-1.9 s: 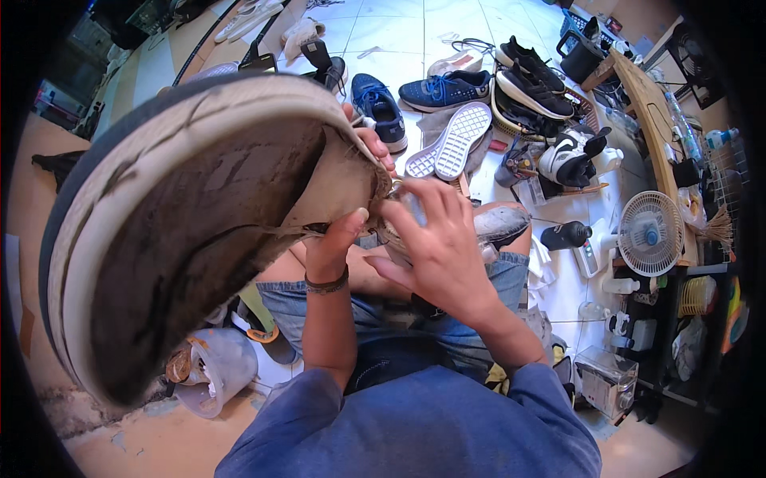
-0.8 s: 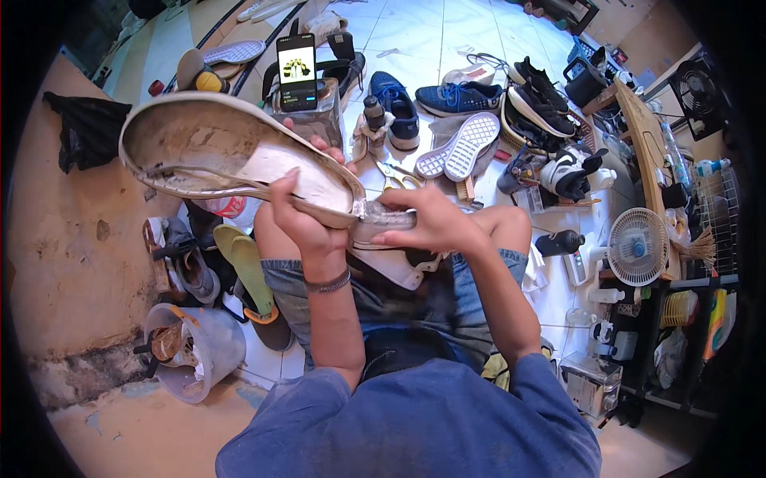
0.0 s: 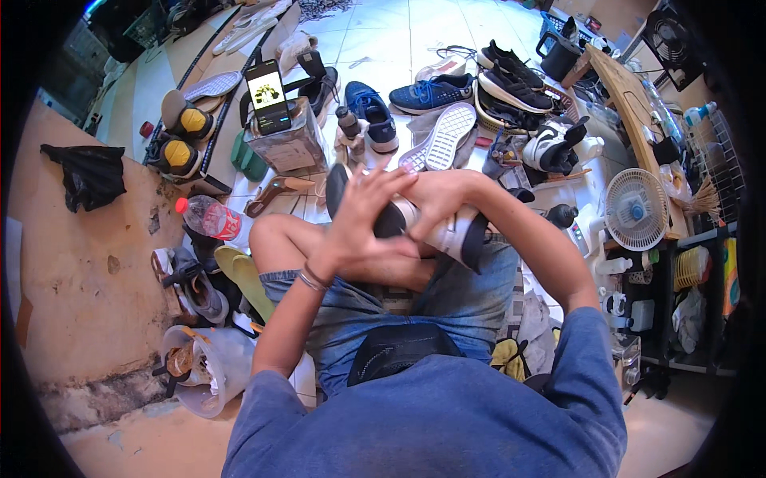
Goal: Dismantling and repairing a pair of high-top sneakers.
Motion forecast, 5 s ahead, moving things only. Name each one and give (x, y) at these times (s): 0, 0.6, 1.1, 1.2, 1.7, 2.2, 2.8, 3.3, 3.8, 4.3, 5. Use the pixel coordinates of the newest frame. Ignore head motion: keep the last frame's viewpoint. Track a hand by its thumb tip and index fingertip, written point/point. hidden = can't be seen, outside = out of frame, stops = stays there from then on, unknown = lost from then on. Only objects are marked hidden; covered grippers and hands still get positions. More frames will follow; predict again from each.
black and white high-top sneaker upper: (445, 229) (416, 218) (401, 218) (402, 220) (418, 208) (362, 132) (243, 86) (159, 160) (150, 185) (159, 166) (143, 168)
worn white and black rubber sole: (361, 203) (358, 197) (357, 191) (358, 191) (372, 176) (314, 158) (212, 156) (154, 232) (141, 244) (151, 224) (128, 240)
left hand: (408, 241)/(405, 175) (390, 230)/(368, 156) (384, 198)/(360, 161) (386, 197)/(362, 163) (393, 177)/(381, 147) (336, 91)/(306, 78) (179, 53)/(164, 55) (88, 182)/(89, 161) (82, 211)/(86, 187) (85, 196)/(94, 174) (61, 201)/(62, 173)
right hand: (412, 239)/(399, 217) (386, 231)/(381, 170) (372, 209)/(380, 175) (372, 209)/(386, 180) (394, 199)/(395, 148) (391, 235)/(388, 218) (402, 234)/(395, 210) (561, 177)/(548, 165) (524, 203)/(516, 197) (521, 224)/(515, 221) (468, 224)/(463, 221)

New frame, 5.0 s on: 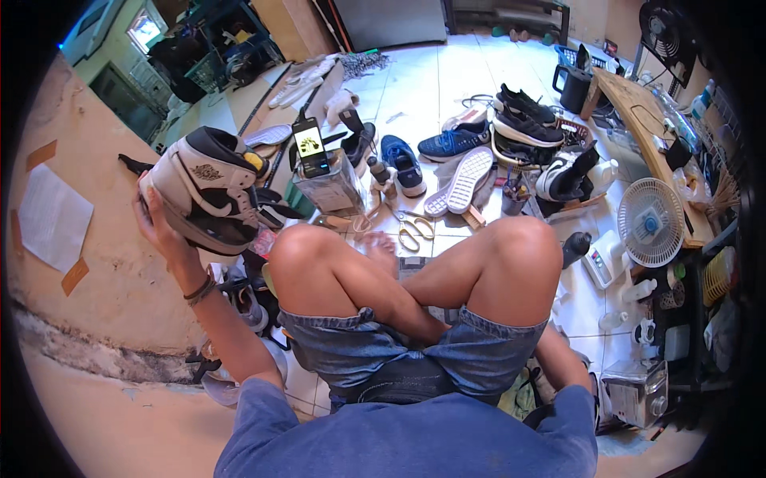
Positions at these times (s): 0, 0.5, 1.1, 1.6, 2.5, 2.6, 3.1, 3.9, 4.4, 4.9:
black and white high-top sneaker upper: (209, 185) (195, 182) (433, 163) (444, 199) (425, 213) (413, 218) (419, 221) (359, 193) (327, 195) (354, 208)
worn white and black rubber sole: (191, 232) (178, 234) (383, 200) (370, 231) (358, 299) (359, 307) (372, 313) (380, 322) (369, 312) (371, 313)
left hand: (147, 192)/(146, 176) (142, 188)/(138, 169) (369, 130)/(377, 125) (378, 241)/(372, 210) (347, 278)/(378, 280) (351, 282)/(384, 289) (362, 305)/(394, 300) (360, 226)/(385, 220) (330, 218)/(348, 216) (348, 219)/(345, 215)
right hand: (489, 259)/(484, 257) (602, 233)/(597, 248) (409, 209)/(423, 186) (449, 219)/(460, 214) (431, 196)/(443, 175) (412, 188)/(429, 175) (413, 232)/(424, 240) (357, 210)/(367, 186) (411, 230)/(421, 219) (429, 245)/(438, 241)

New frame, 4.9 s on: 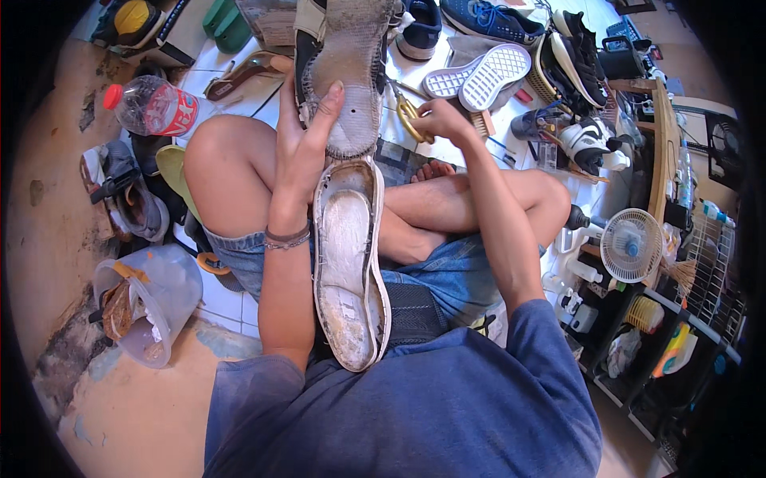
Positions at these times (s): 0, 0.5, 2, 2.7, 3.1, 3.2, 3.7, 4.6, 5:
black and white high-top sneaker upper: (342, 66) (342, 80) (331, 110) (338, 128) (350, 134) (357, 133) (374, 121) (365, 139) (374, 144)
worn white and black rubber sole: (351, 263) (346, 270) (340, 273) (339, 269) (343, 273) (343, 275) (353, 273) (367, 270) (371, 272)
gold-handled scissors: (410, 116) (492, 200) (460, 179) (454, 173) (436, 162) (431, 160) (449, 216) (473, 189) (494, 198)
left hand: (333, 89)/(315, 71) (332, 96)/(317, 73) (295, 96)/(339, 93) (305, 88)/(333, 73) (311, 90)/(349, 78) (314, 89)/(355, 81) (353, 93)/(376, 87) (337, 92)/(379, 90) (343, 92)/(379, 87)
right hand: (407, 129)/(416, 124) (477, 228)/(491, 192) (463, 227)/(481, 179) (465, 223)/(477, 164) (456, 200)/(455, 139) (448, 188)/(449, 132) (461, 273)/(481, 202) (472, 242)/(498, 185) (495, 246)/(520, 179)

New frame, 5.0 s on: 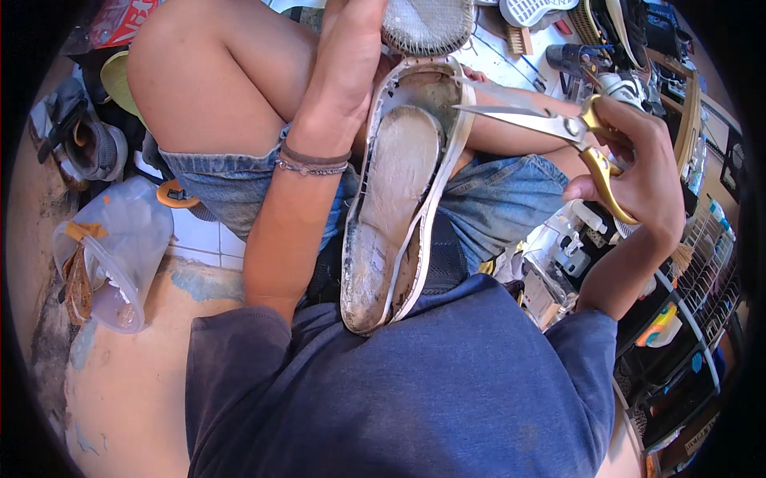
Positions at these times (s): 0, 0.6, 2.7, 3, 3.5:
black and white high-top sneaker upper: (427, 24) hidden outside outside outside
worn white and black rubber sole: (401, 195) (341, 169) (372, 107) (390, 114) (410, 140)
gold-handled scissors: (577, 131) (499, 50) (453, 4) (442, 26) (442, 26)
right hand: (560, 186)/(596, 118) (498, 125)/(481, 58) (433, 0)/(457, 15) (446, 13)/outside (443, 122)/(446, 69)

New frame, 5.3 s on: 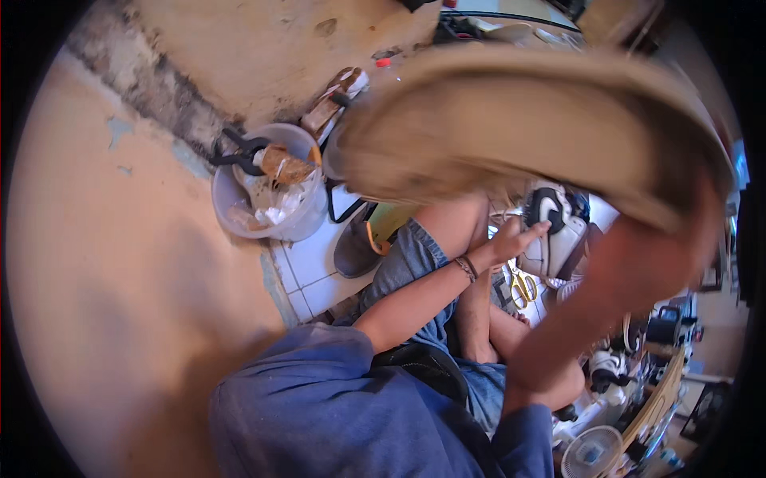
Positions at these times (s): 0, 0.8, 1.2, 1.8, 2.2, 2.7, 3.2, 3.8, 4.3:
black and white high-top sneaker upper: (553, 233) (576, 252) (555, 278) (544, 291) (528, 294) (525, 291) (537, 286) (535, 272) (535, 279)
worn white and black rubber sole: (527, 137) (243, 188) stops
left hand: (544, 228)/(548, 230) (545, 295)/(547, 270) (552, 278)/(545, 251) (542, 298)/(532, 264) (534, 306)/(533, 273) (535, 301)/(531, 267) (543, 299)/(540, 263) (567, 263)/(561, 240) (555, 242)/(561, 234)
right hand: (630, 214)/(642, 181) (541, 298)/(561, 287) (543, 330)/(544, 300) (565, 313)/(567, 311) (544, 324)/(543, 324) (535, 327)/(541, 322) (542, 319)/(539, 315) (523, 287)/(520, 290) (539, 306)/(539, 301)

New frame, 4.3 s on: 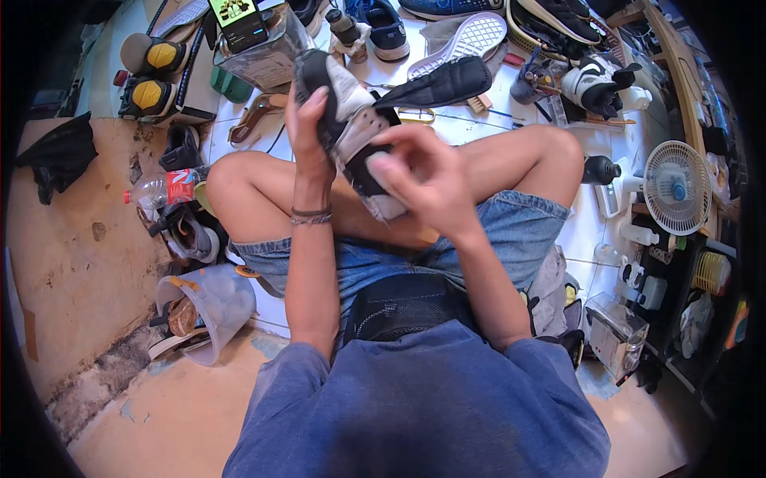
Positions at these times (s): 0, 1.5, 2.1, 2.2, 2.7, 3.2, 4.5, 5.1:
black and white high-top sneaker upper: (361, 134) (319, 165) (307, 174) (287, 185) (372, 202) (314, 207) (386, 164) (396, 162)
dark insole with black laces: hidden (465, 136) (641, 234) (660, 264) (567, 289) (565, 272) stops
left hand: (316, 92)/(329, 68) (228, 147)/(252, 112) (296, 140)/(335, 118) (325, 154)/(370, 134) (294, 166)/(333, 133) (296, 167)/(340, 161) (321, 136)/(341, 108) (352, 143)/(345, 121)
right hand: (379, 163)/(384, 151) (486, 138)/(474, 142) (660, 234)/(647, 223) (672, 263)/(663, 255) (589, 275)/(600, 273) (558, 287)/(574, 280) (397, 199)/(381, 182) (395, 195)/(384, 166)

